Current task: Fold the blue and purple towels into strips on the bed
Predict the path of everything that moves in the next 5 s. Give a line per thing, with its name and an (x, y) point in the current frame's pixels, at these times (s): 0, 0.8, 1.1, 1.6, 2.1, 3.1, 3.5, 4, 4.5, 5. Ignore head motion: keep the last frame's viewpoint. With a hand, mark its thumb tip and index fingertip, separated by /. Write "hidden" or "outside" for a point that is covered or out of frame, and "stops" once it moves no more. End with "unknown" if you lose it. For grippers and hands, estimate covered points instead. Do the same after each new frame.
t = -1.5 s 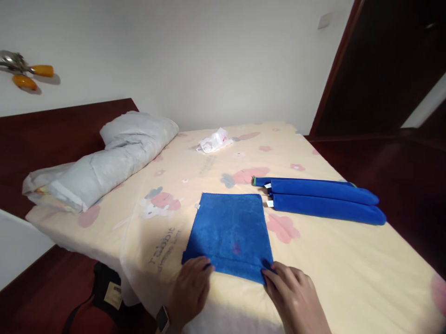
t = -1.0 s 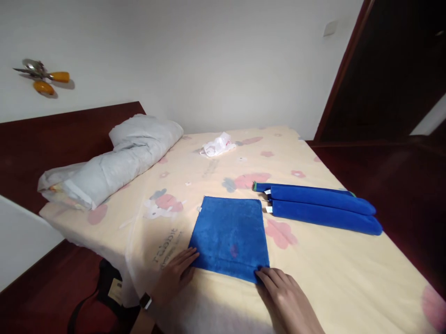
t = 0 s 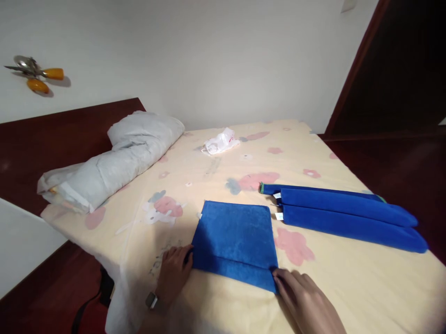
small blue towel: (234, 241) (232, 240) (232, 234) (234, 231) (236, 227) (235, 221) (236, 224) (235, 221) (234, 215) (236, 214)
left hand: (190, 254)/(192, 248) (187, 267)/(199, 255) (191, 242)/(194, 235) (199, 241)/(204, 237) (219, 260)/(228, 241) (197, 223)/(194, 215) (214, 237)/(221, 227) (197, 230)/(207, 220) (202, 209)/(203, 205) (212, 220)/(217, 211)
right hand: (281, 283)/(275, 277) (277, 290)/(262, 270) (272, 265)/(266, 254) (274, 250)/(267, 245) (252, 269)/(246, 243) (271, 234)/(269, 230) (266, 245)/(259, 238) (268, 240)/(260, 230) (267, 221)/(263, 219) (263, 229)/(255, 220)

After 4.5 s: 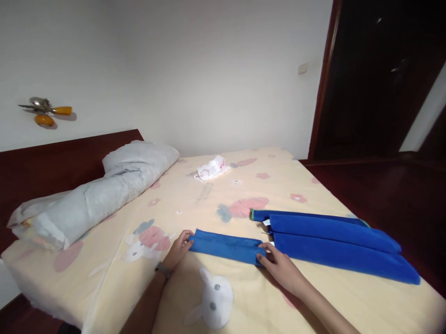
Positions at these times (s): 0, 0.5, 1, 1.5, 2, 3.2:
small blue towel: (226, 247) (227, 245) (226, 237) (226, 234) (226, 239) (326, 235)
left hand: (192, 241)/(194, 236) (201, 254)/(207, 243) (200, 231)/(202, 230) (202, 228)/(201, 230) (200, 226)/(200, 231) (253, 206)/(252, 207)
right hand: (259, 253)/(256, 251) (256, 263)/(247, 252) (257, 246)/(253, 238) (256, 242)/(254, 239) (259, 238)/(260, 234) (321, 265)/(297, 215)

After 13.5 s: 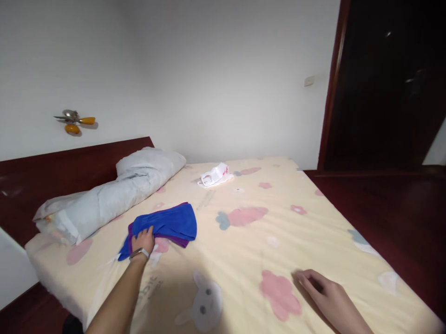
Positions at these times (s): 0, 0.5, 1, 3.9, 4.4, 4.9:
large royal blue towel: (166, 224) (164, 225) (153, 215) hidden (272, 309) (264, 311)
purple towel: (171, 239) (157, 228) stops
left hand: (154, 237)/(155, 227) (186, 245)/(188, 235) (202, 191)/(204, 191) (183, 233)/(178, 226) (199, 237)/(200, 238) (196, 232)/(194, 233)

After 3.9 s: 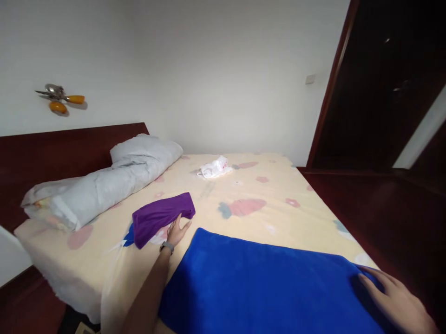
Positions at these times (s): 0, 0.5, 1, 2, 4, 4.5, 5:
large royal blue towel: hidden (272, 284) (265, 286) (268, 302) (256, 246) (255, 246) (273, 292)
left hand: (190, 221)/(184, 215) (206, 226)/(205, 226) (203, 221)/(200, 222) (202, 224)/(199, 225) (201, 226)/(199, 233) (201, 226)/(199, 233) (203, 222)/(198, 227)

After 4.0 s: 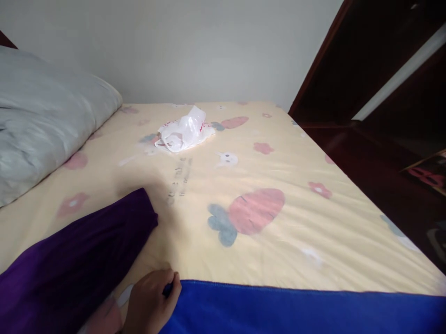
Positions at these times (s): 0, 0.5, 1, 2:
large royal blue towel: (300, 314) (296, 312) outside outside
left hand: (176, 277)/(174, 291) (176, 278)/(174, 290) (180, 278)/(170, 287) (150, 323)/(147, 305)

